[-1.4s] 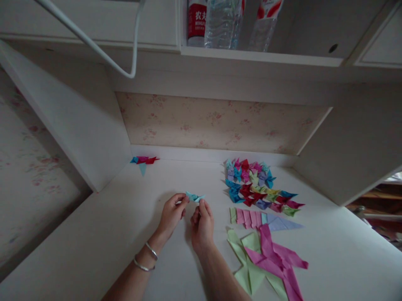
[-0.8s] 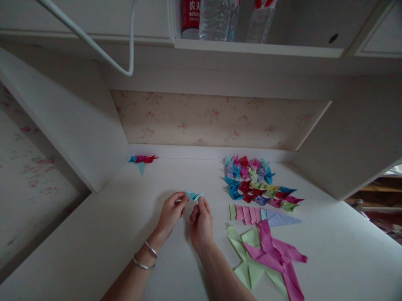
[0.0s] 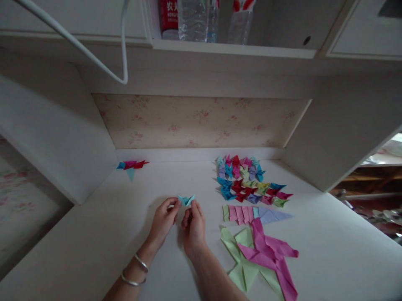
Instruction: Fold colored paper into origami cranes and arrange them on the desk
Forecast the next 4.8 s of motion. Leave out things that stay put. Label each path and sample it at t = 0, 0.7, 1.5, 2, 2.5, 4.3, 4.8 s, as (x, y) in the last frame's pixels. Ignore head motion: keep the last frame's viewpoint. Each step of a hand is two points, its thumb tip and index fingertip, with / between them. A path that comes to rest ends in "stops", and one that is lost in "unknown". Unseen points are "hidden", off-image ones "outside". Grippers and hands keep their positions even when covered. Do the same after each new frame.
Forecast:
teal paper crane: (187, 201) (187, 203) (266, 206) (309, 206) (298, 203) (292, 205) (292, 205)
left hand: (182, 201)/(182, 201) (182, 201)/(180, 200) (259, 202)/(261, 203) (302, 201)/(299, 202) (293, 200)/(289, 201) (176, 207)/(170, 221) unknown
right hand: (195, 200)/(190, 205) (195, 203)/(189, 202) (347, 229)/(335, 228) (331, 230)/(324, 229) (332, 229)/(324, 229) (133, 187)/(133, 189) (132, 178)/(134, 176)

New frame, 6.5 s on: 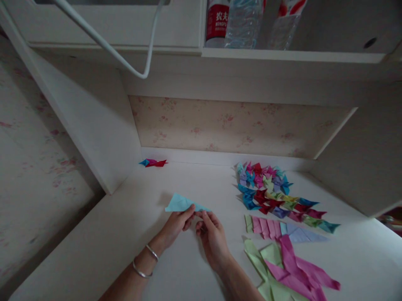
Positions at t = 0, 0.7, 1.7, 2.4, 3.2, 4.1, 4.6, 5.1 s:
light blue folded paper triangle: (184, 205) (197, 205) (201, 205) (201, 205) (200, 204) (237, 194) (319, 226) (311, 231)
left hand: (194, 205)/(192, 220) (197, 208)/(190, 223) (198, 212)/(204, 217) (200, 213)/(203, 217) (199, 213)/(203, 215) (199, 214)/(202, 216) (201, 216)/(202, 219) (202, 216)/(203, 220)
right hand: (204, 212)/(199, 213) (207, 209)/(204, 215) (211, 208)/(211, 219) (212, 208)/(211, 219) (211, 208)/(211, 219) (250, 203)/(251, 215) (330, 231)/(335, 241) unknown

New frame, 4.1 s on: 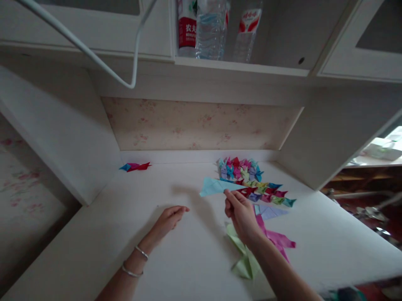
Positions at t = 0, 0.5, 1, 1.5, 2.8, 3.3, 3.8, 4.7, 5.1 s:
light blue folded paper triangle: (217, 186) (281, 203) (276, 209) (272, 214) stops
red paper crane: (144, 166) (144, 166) (144, 166) (144, 166) (146, 166) (160, 169) (200, 198) (195, 196) (194, 197)
left hand: (185, 209)/(188, 212) (187, 211)/(189, 214) (188, 211)/(189, 215) (188, 212)/(190, 215) (145, 175)/(145, 174) (154, 173)/(155, 175) (193, 202)/(191, 200) (187, 200)/(189, 200) (187, 200)/(189, 200)
right hand: (227, 192)/(228, 202) (288, 205)/(291, 213) unknown

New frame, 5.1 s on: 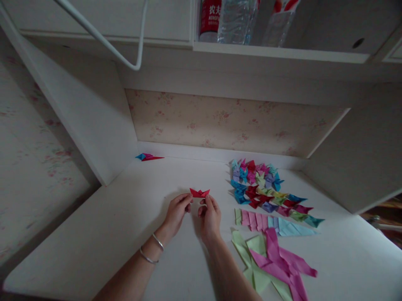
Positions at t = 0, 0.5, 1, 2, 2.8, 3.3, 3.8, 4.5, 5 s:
red paper crane: (200, 194) (201, 194) (201, 194) (201, 194) (202, 195) (201, 196) (202, 196) (225, 208) (264, 200)
left hand: (192, 196)/(194, 196) (194, 197)/(195, 198) (193, 196)/(193, 199) (194, 197)/(196, 199) (195, 198)/(197, 198) (194, 197)/(197, 197) (194, 198)/(196, 199) (212, 208)/(212, 211) (248, 200)/(248, 204)
right hand: (207, 195)/(204, 198) (209, 195)/(205, 198) (209, 195)/(204, 201) (209, 195)/(205, 201) (210, 195)/(206, 200) (210, 196)/(206, 201) (211, 197)/(205, 204) (232, 207)/(225, 213) (324, 224)/(315, 229)

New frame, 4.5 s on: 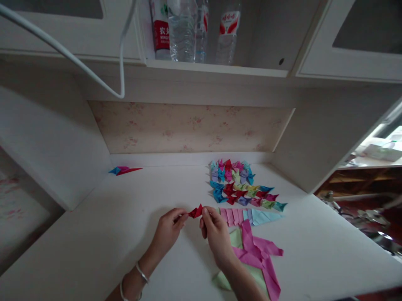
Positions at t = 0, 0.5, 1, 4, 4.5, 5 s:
red paper crane: (196, 212) (227, 201) (277, 192) (279, 196) stops
left hand: (188, 214)/(189, 217) (220, 200)/(221, 204) (272, 187)/(270, 190) unknown
right hand: (204, 209)/(199, 217) (283, 209)/(279, 215) (302, 225)/(299, 220) (125, 179)/(125, 174) (120, 179)/(120, 176) (126, 175)/(125, 171)

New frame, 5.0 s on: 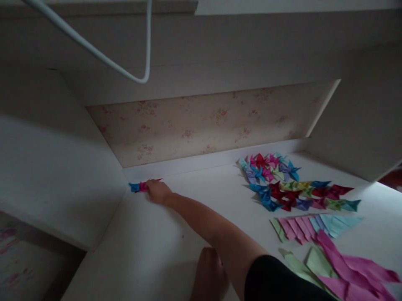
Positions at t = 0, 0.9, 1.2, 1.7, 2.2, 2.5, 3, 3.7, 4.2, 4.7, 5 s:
magenta paper crane: (144, 186) (224, 220) (225, 234) (227, 237) (226, 233) (226, 231) (225, 232) (226, 231) (228, 231) stops
right hand: (149, 192)/(146, 187) (234, 232)/(232, 220) (235, 246)/(232, 234) (240, 236)/(237, 226) (241, 230)/(235, 227) (240, 230)/(234, 228) (237, 234)/(231, 238) (240, 233)/(233, 235) (243, 232)/(236, 237) stops

